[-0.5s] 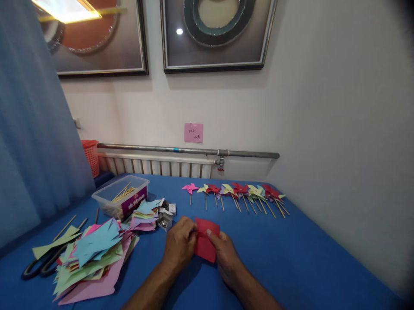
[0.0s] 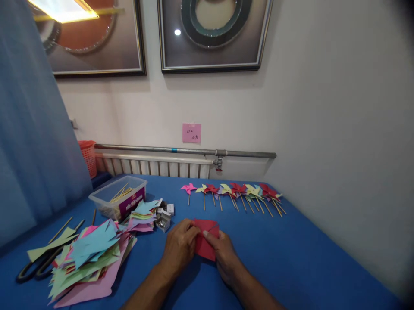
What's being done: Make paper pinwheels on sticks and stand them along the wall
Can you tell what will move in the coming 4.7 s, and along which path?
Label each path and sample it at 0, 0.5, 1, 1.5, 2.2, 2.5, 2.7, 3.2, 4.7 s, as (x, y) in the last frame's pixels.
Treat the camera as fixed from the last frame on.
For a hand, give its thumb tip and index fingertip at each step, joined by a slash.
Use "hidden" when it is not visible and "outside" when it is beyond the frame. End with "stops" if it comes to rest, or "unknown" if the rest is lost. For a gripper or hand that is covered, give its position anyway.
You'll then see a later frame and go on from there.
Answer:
left hand: (194, 230)/(201, 234) (196, 227)/(196, 232) (200, 230)/(193, 235) stops

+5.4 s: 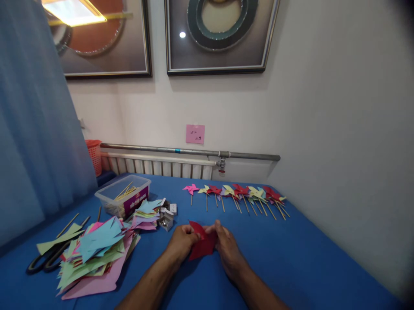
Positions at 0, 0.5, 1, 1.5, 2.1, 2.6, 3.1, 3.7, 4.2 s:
right hand: (216, 220)/(207, 232) (202, 231)/(205, 228) unknown

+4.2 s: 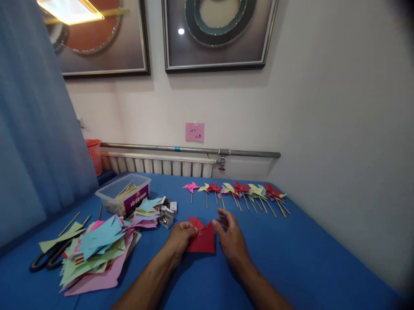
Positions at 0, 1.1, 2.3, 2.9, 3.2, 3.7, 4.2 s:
right hand: (213, 220)/(213, 212) (203, 229)/(206, 222) (204, 230)/(207, 224) (204, 231)/(207, 225) (204, 231)/(208, 225) (204, 232)/(207, 226) (200, 234)/(204, 226)

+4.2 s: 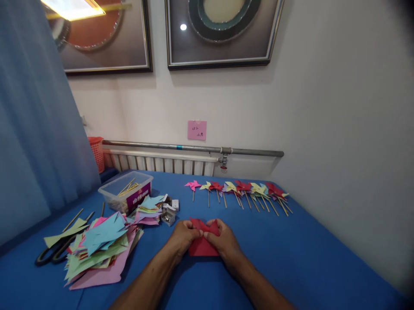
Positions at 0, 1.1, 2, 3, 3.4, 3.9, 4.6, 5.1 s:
red paper pinwheel: (204, 237) (198, 223) (202, 225) (203, 226) (201, 224) (202, 227) stops
left hand: (206, 232)/(199, 232) (200, 220)/(196, 222) (204, 223)/(203, 221) (206, 225)/(203, 227) (201, 221)/(196, 226) (200, 223)/(196, 228) (198, 225)/(194, 228) (200, 227)/(196, 228)
right hand: (203, 232)/(207, 224) (202, 230)/(200, 230) (203, 226)/(207, 234) (204, 227)/(208, 236) (211, 220)/(212, 213) (211, 222)/(211, 213) (212, 231)/(206, 228) (209, 235)/(208, 235)

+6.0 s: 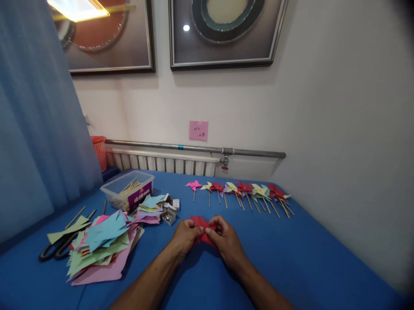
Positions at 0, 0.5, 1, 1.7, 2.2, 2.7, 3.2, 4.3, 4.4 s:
right hand: (206, 228)/(208, 225) (206, 227)/(208, 213) (209, 227)/(210, 214) (208, 227)/(211, 215) (210, 227)/(212, 214) (208, 227)/(212, 215) (205, 228)/(209, 215) (206, 228)/(205, 224) (206, 228)/(205, 225)

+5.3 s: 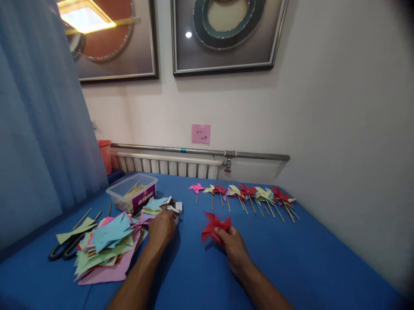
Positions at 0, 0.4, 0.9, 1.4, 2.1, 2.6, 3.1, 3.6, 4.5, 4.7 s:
left hand: (171, 216)/(176, 217) (172, 217)/(174, 219) (171, 221)/(172, 225) (172, 220)/(172, 222) (171, 223)/(172, 229) (174, 217)/(174, 224) (175, 216)/(177, 220) (206, 228)/(208, 229) (211, 229)/(211, 233) (211, 229)/(211, 233)

